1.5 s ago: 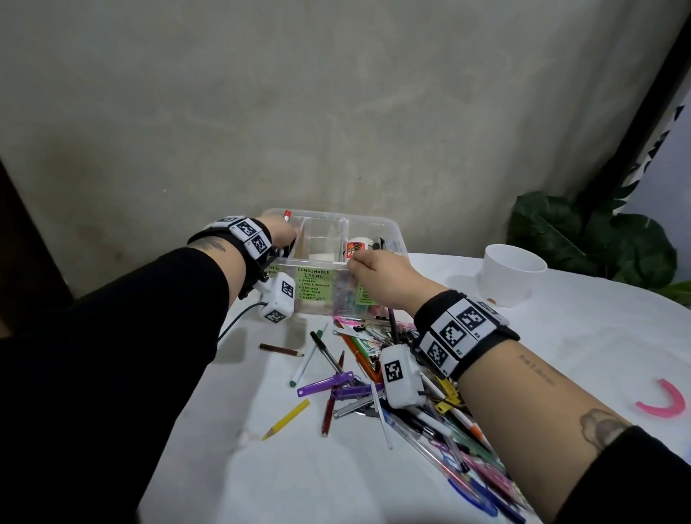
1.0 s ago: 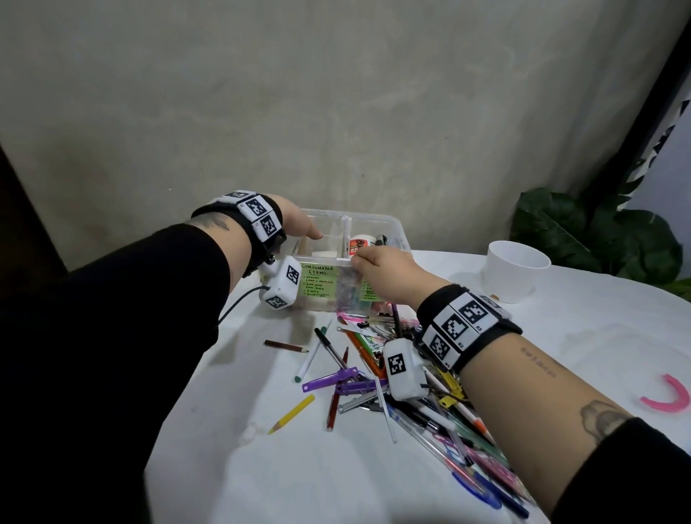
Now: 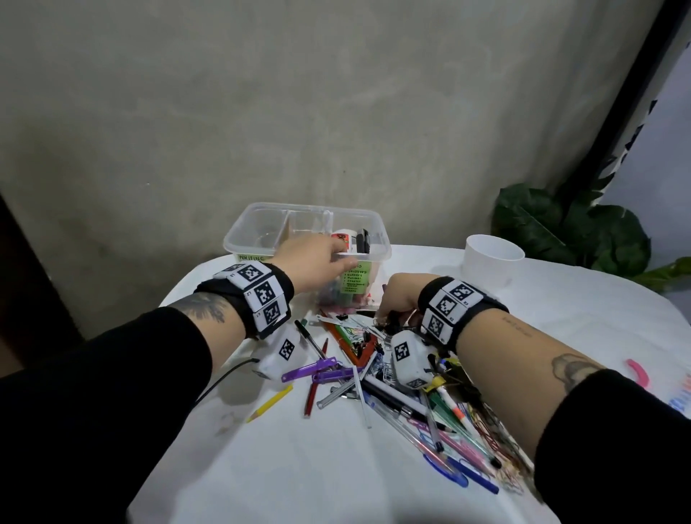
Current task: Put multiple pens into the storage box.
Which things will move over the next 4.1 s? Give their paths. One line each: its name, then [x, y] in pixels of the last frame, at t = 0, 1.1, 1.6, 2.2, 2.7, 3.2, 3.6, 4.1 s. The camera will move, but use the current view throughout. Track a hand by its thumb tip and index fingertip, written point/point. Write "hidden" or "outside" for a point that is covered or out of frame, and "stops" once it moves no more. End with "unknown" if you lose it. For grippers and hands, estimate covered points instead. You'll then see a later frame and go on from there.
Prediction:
bunch of pens with purple-capped pen: hidden [405, 215] [386, 239] [329, 197] [336, 317] [325, 306] [302, 309] [314, 309]
orange pen: [341, 344] [341, 344] [341, 344] [341, 344] [341, 344] [337, 341] [334, 339] [329, 336]
left hand: [361, 260]/[348, 254] [389, 233]/[386, 246] [359, 249]/[371, 249] [342, 204]/[344, 229] [312, 357]/[322, 340] [307, 343]/[290, 315] [298, 333]/[276, 333] [309, 339]/[294, 340]
right hand: [381, 316]/[394, 315] [434, 220]/[419, 240] [408, 309]/[414, 310] [373, 294]/[374, 292] [408, 280]/[401, 282] [340, 331]/[366, 338] [329, 349]/[344, 331] [361, 357]/[361, 346]

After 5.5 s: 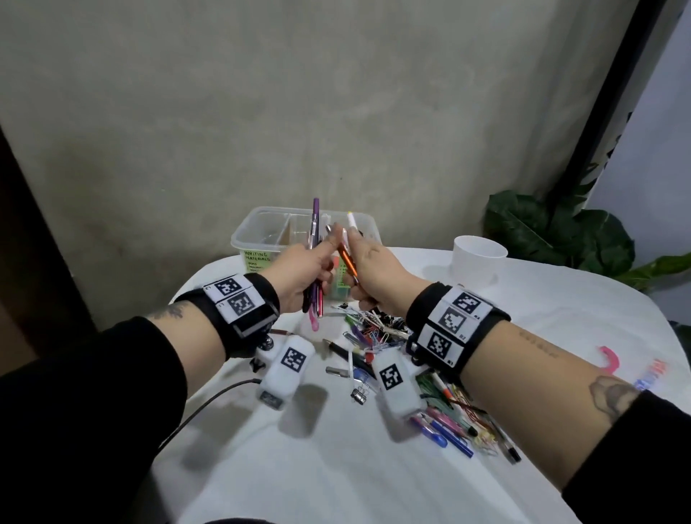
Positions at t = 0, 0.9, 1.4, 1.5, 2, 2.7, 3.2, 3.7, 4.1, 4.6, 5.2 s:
bunch of pens with purple-capped pen: [314, 254] [193, 225] [202, 250] [209, 252] [219, 254] [239, 223] [247, 193] [273, 203] hidden hidden hidden
short yellow pencil: hidden [200, 361] [231, 326] [256, 304] [257, 268] [257, 206] [265, 193] hidden hidden hidden hidden
orange pen: [348, 261] [200, 236] [198, 264] [205, 265] [214, 265] [238, 231] [247, 205] hidden hidden hidden hidden
bunch of black and white pens: hidden hidden hidden hidden hidden hidden hidden [337, 349] [337, 349] [337, 349] [343, 326]
left hand: [345, 224]/[338, 250] [205, 199]/[206, 217] [233, 231]/[228, 233] [239, 240]/[239, 236] [256, 234]/[244, 238] [259, 191]/[267, 206] [266, 170]/[269, 178] [290, 213]/[277, 228] [291, 214]/[261, 242] [303, 217]/[291, 223] [339, 359]/[346, 342]
right hand: [351, 225]/[341, 258] [216, 359]/[210, 351] [246, 323]/[242, 325] [261, 309]/[264, 307] [265, 295]/[272, 305] [261, 225]/[246, 218] [283, 211]/[285, 212] [301, 237]/[315, 261] [298, 237]/[315, 258] [302, 245]/[305, 258] [389, 379]/[399, 359]

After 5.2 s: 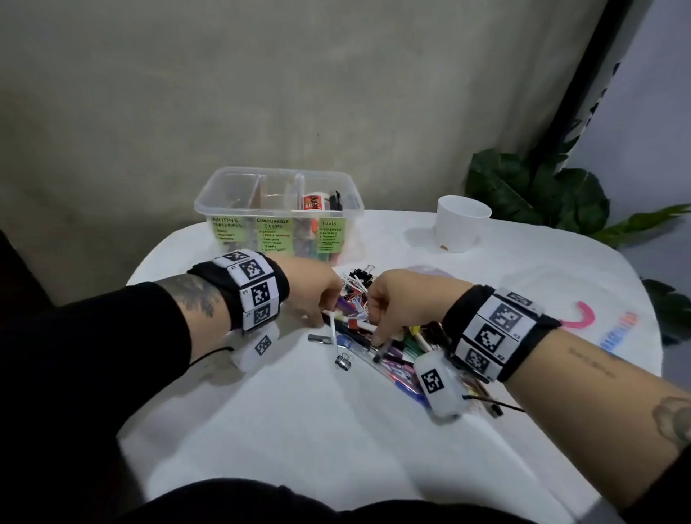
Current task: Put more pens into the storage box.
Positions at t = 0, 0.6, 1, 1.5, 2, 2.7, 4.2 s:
bunch of black and white pens: [325, 292] [331, 263] [338, 368] [343, 372] [333, 346] hidden [433, 250]
white pen: hidden [451, 253] [447, 315] [407, 361] [478, 292] [484, 329] [534, 281]
clear pen with blue cap: [389, 375] [389, 375] [389, 375] [415, 345] [441, 313] [475, 333] [532, 355]
left hand: [322, 326]/[329, 308] [355, 204]/[356, 230] [379, 327]/[360, 305] [355, 398]/[355, 370] [378, 329]/[366, 328] [411, 352]/[417, 342] [455, 241]/[454, 259]
right hand: [375, 343]/[385, 322] [463, 231]/[453, 237] [428, 328]/[440, 333] [419, 399]/[434, 382] [455, 311]/[457, 312] [464, 372]/[489, 364] [517, 294]/[515, 301]

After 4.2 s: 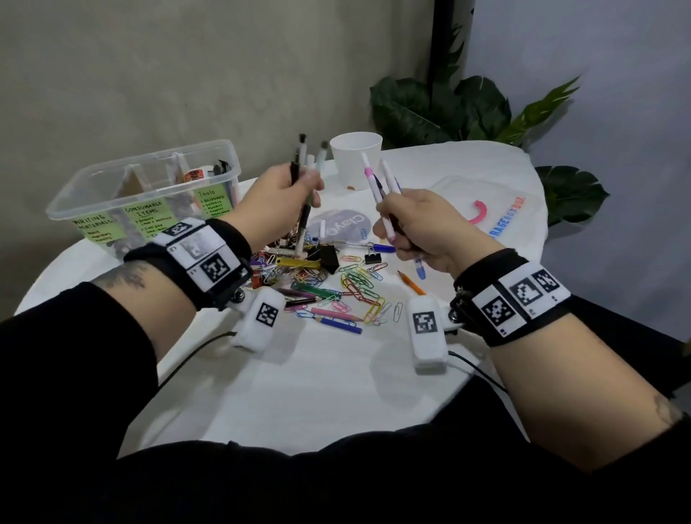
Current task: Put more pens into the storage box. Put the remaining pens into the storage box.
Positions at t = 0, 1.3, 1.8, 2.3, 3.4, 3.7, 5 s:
bunch of black and white pens: [302, 189] [180, 166] [90, 139] [83, 143] hidden hidden hidden
white pen: [393, 189] [198, 165] hidden hidden hidden hidden hidden
clear pen with blue cap: [416, 259] [200, 146] [87, 115] [91, 132] hidden hidden hidden
left hand: [315, 173]/[322, 191] [185, 128]/[189, 148] [89, 90]/[101, 119] [106, 134]/[99, 147] [279, 211]/[279, 201] [307, 274]/[320, 239] [261, 275]/[254, 256]
right hand: [382, 207]/[383, 214] [229, 158]/[226, 175] [152, 139]/[114, 156] [162, 177]/[185, 195] [316, 206]/[322, 204] [351, 257]/[361, 247] [342, 187]/[339, 189]

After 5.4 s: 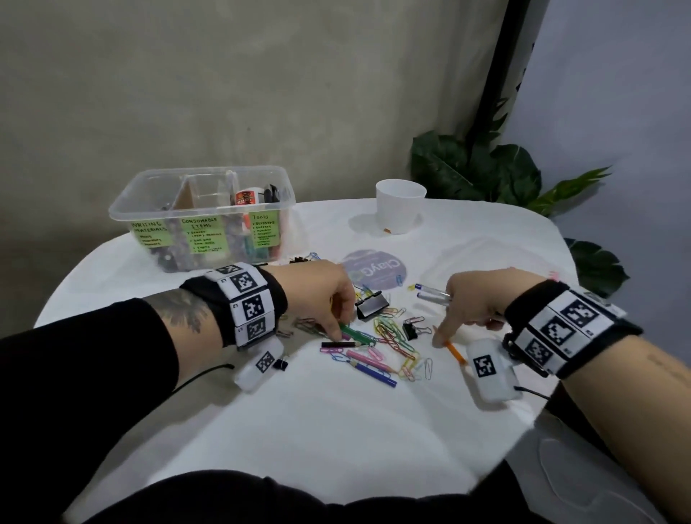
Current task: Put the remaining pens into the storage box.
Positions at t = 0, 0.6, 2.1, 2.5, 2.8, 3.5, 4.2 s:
bunch of blue and white pens: [434, 294] [372, 305] [352, 349] [337, 320] [325, 235] [272, 251] [250, 287]
short orange pencil: [455, 352] [402, 351] hidden hidden hidden hidden hidden
short blue pencil: [374, 373] [374, 373] [377, 374] [367, 351] [293, 259] [256, 279] hidden
left hand: [341, 339]/[342, 322] [325, 307]/[333, 313] [273, 316]/[259, 294] [285, 327]/[268, 323] [267, 240]/[269, 245] [237, 230]/[272, 263] [233, 232]/[266, 271]
right hand: [437, 348]/[461, 325] [367, 318]/[383, 327] [352, 376]/[368, 356] [339, 344]/[360, 342] [289, 240]/[305, 245] [250, 250]/[258, 256] [235, 261]/[244, 268]

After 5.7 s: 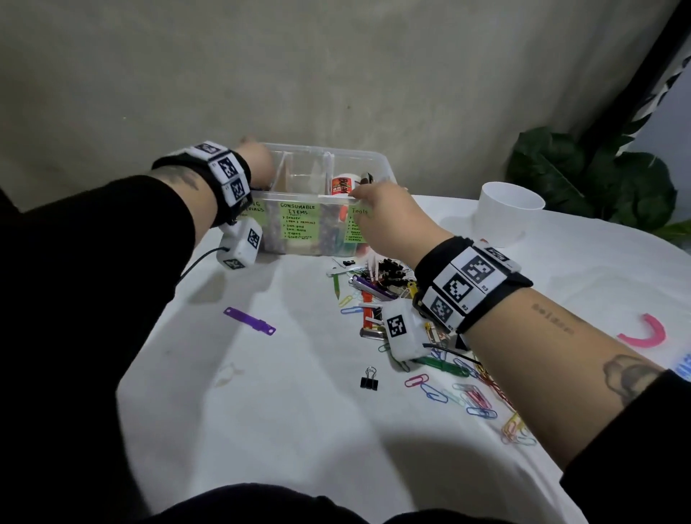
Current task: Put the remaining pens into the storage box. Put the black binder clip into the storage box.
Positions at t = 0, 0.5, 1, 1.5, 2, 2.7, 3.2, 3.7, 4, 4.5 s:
small green crayon: [336, 286] [334, 251] [332, 211] [329, 165] [321, 153] hidden hidden hidden hidden hidden
black binder clip: hidden hidden hidden hidden hidden hidden hidden [428, 291] [406, 271] [403, 275]
left hand: [272, 167]/[269, 165] [287, 172]/[271, 181] [325, 191]/[321, 179] [340, 185]/[348, 165] [314, 161]/[307, 154] [301, 177]/[276, 188] [400, 349]/[420, 284] [422, 282]/[426, 281] [388, 268]/[406, 264] [381, 316]/[363, 295]
right hand: [367, 211]/[350, 196] [337, 296]/[336, 291] [350, 296]/[344, 293] [339, 190]/[345, 174] [332, 152]/[344, 143] [378, 202]/[369, 179] [465, 360]/[437, 304] [480, 311]/[472, 293] [452, 333]/[456, 315] [457, 301]/[470, 302]

